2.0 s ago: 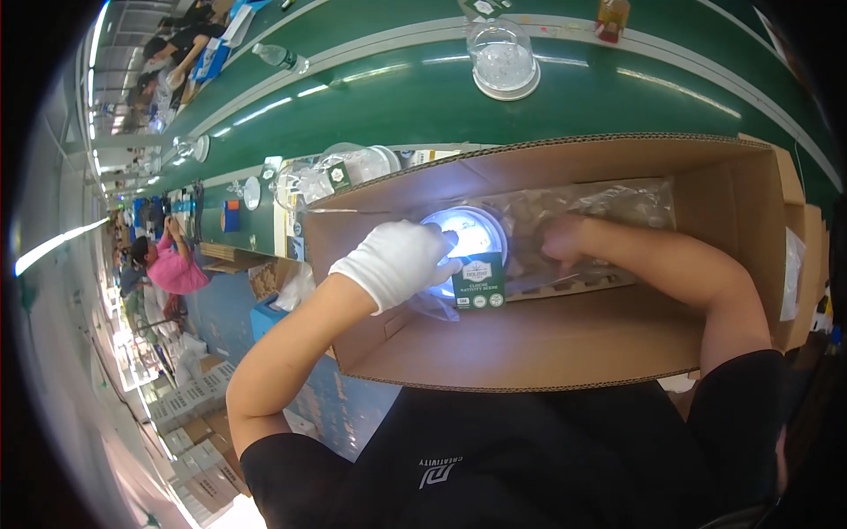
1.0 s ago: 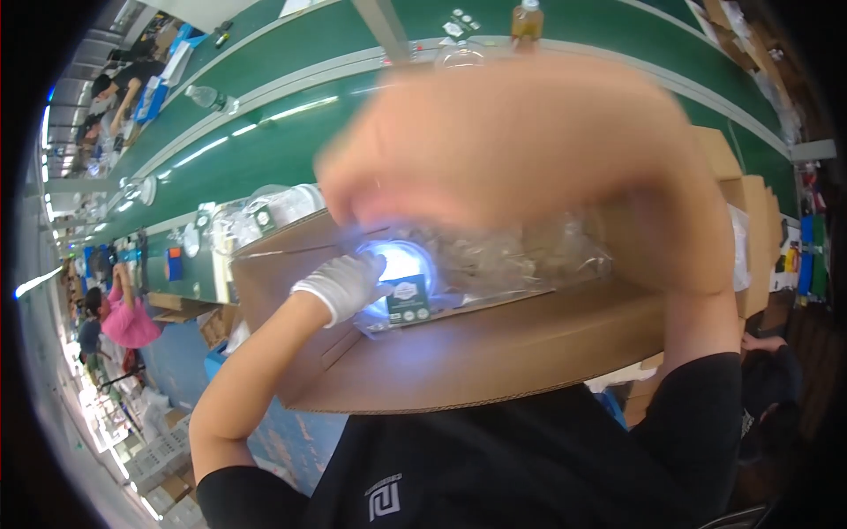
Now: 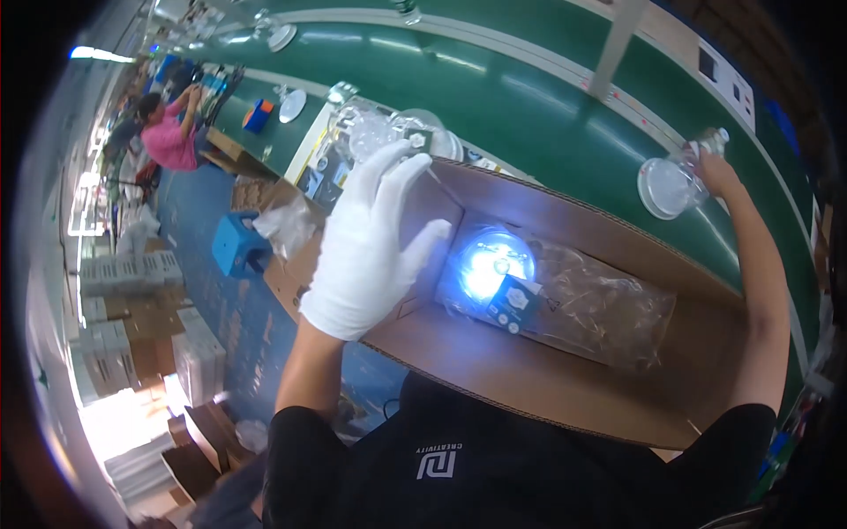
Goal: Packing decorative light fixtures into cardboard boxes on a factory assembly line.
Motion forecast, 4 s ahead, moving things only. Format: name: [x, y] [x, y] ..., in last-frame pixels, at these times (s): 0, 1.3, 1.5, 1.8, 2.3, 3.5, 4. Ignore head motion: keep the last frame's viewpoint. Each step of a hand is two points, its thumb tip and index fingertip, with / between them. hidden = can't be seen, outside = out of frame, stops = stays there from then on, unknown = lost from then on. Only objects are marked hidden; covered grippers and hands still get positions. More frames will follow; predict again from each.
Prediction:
clear LED cloche dome with green tag: [672, 184] [732, 243] [754, 270] [773, 346] [714, 290] [696, 244] [727, 187]
left hand: [434, 224]/[423, 154] [426, 196]/[427, 145] [424, 195]/[439, 153] [588, 246]/[603, 161] [795, 312]/[812, 143] [767, 223]/[751, 158] unknown

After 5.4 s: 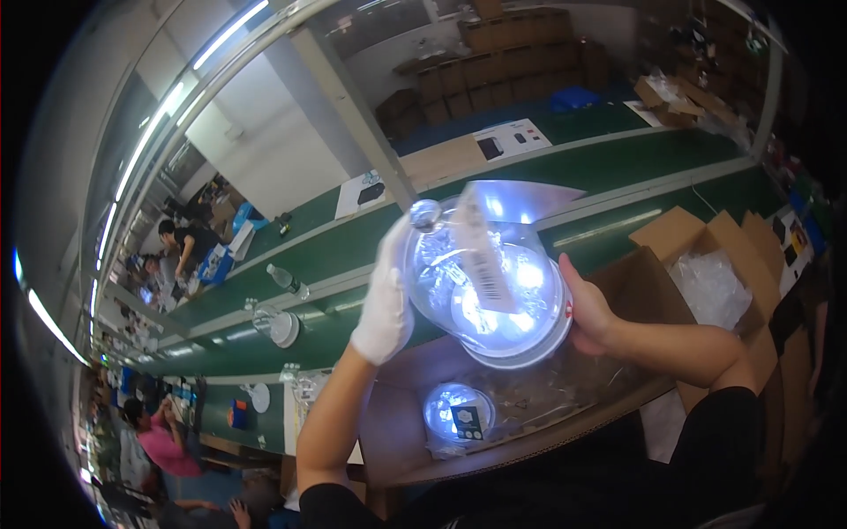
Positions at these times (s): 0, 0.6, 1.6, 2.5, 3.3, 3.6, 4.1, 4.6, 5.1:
clear LED cloche dome with green tag: [487, 284] [495, 329] [525, 343] [526, 364] [535, 375] [528, 378] [526, 383] [514, 390] [517, 387]
clear plastic bag: [543, 394] [543, 394] [543, 394] [543, 394] [596, 379] [592, 365] [585, 356] [570, 378] [588, 374]
left hand: [404, 268]/[407, 212] [442, 331]/[446, 301] [455, 349]/[472, 307] [500, 358]/[496, 354] [538, 380]/[531, 375] [538, 380]/[528, 376] [528, 391]/[523, 384] [524, 395]/[518, 387] [527, 394]/[526, 386]
right hand: [565, 252]/[526, 274] [579, 281]/[543, 323] [586, 289]/[569, 331] [594, 313]/[594, 315] [629, 360]/[629, 359] [628, 340]/[625, 336] [604, 385]/[597, 385] [605, 406]/[607, 400] [619, 369]/[611, 362]

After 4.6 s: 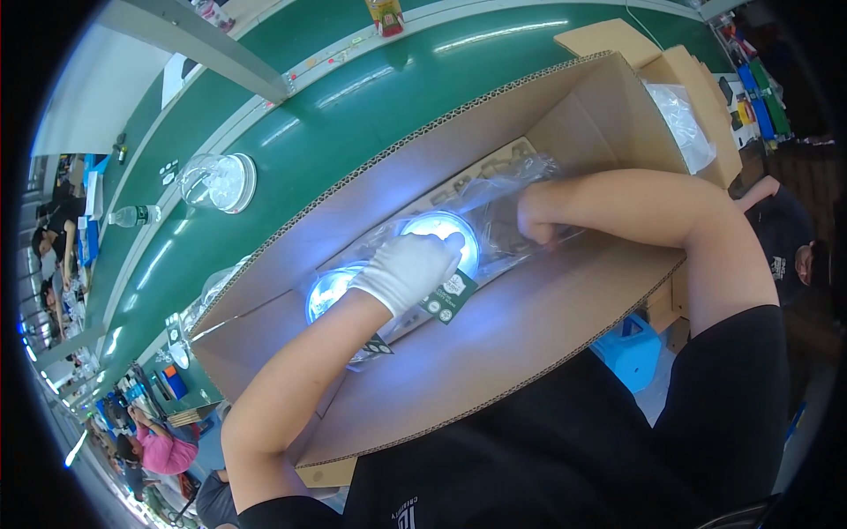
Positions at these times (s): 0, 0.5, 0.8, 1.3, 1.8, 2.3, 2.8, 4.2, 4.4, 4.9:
clear LED cloche dome with green tag: [335, 294] [335, 294] [335, 294] [335, 294] [355, 302] [320, 309] [342, 301] [352, 297] stops
clear LED cloche dome with green tag: [438, 247] [440, 244] [431, 253] [415, 272] stops
clear plastic bag: [503, 214] [521, 204] [528, 200] [456, 249] stops
left hand: [457, 259]/[445, 248] [461, 257]/[455, 244] [450, 260]/[446, 245] [324, 380]/[300, 350] [326, 334]/[312, 309] [236, 353]/[223, 342] [267, 333]/[259, 319] [323, 329]/[333, 310] [335, 332]/[339, 312] [347, 362]/[357, 347]
right hand: [554, 250]/[552, 240] [559, 199]/[546, 189] [571, 183]/[547, 172] [462, 227]/[443, 212] [383, 278]/[384, 265] [417, 320]/[406, 318] [391, 311]/[383, 307] [430, 335]/[435, 326] [433, 338]/[440, 330] [397, 275]/[404, 263]

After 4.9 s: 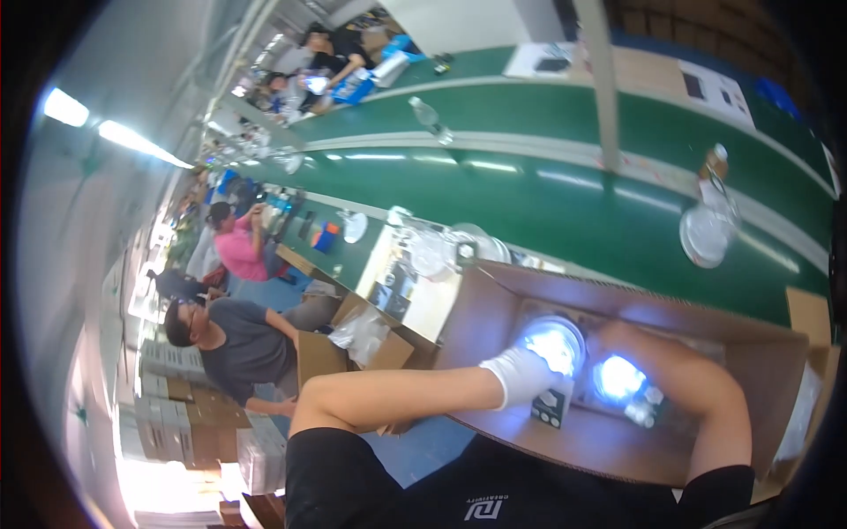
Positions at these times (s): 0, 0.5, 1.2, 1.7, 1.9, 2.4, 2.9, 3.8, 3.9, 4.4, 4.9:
clear LED cloche dome with green tag: [551, 349] [546, 345] [548, 359] [553, 354] [554, 357] [548, 355] [533, 364] [537, 368] stops
clear LED cloche dome with green tag: [708, 229] [708, 229] [747, 246] [747, 249] [747, 250] [764, 240] [750, 200] [687, 250] [684, 250] [680, 262] hidden
left hand: [541, 382]/[552, 379] [540, 371]/[553, 365] [559, 354]/[565, 344] [541, 354]/[571, 337] [543, 348]/[565, 332] [547, 344]/[561, 317] [571, 365]/[579, 328] [569, 373]/[574, 347] [569, 374]/[576, 348] [568, 381]/[577, 353] [566, 385]/[575, 357]
right hand: [588, 358]/[598, 355] [593, 356]/[602, 341] [733, 204]/[728, 210] [770, 225]/[779, 202] [761, 232]/[763, 212] [773, 232]/[774, 229] [786, 170]/[785, 166] [703, 235]/[706, 221] [702, 235]/[705, 221] [698, 251]/[699, 237] unknown

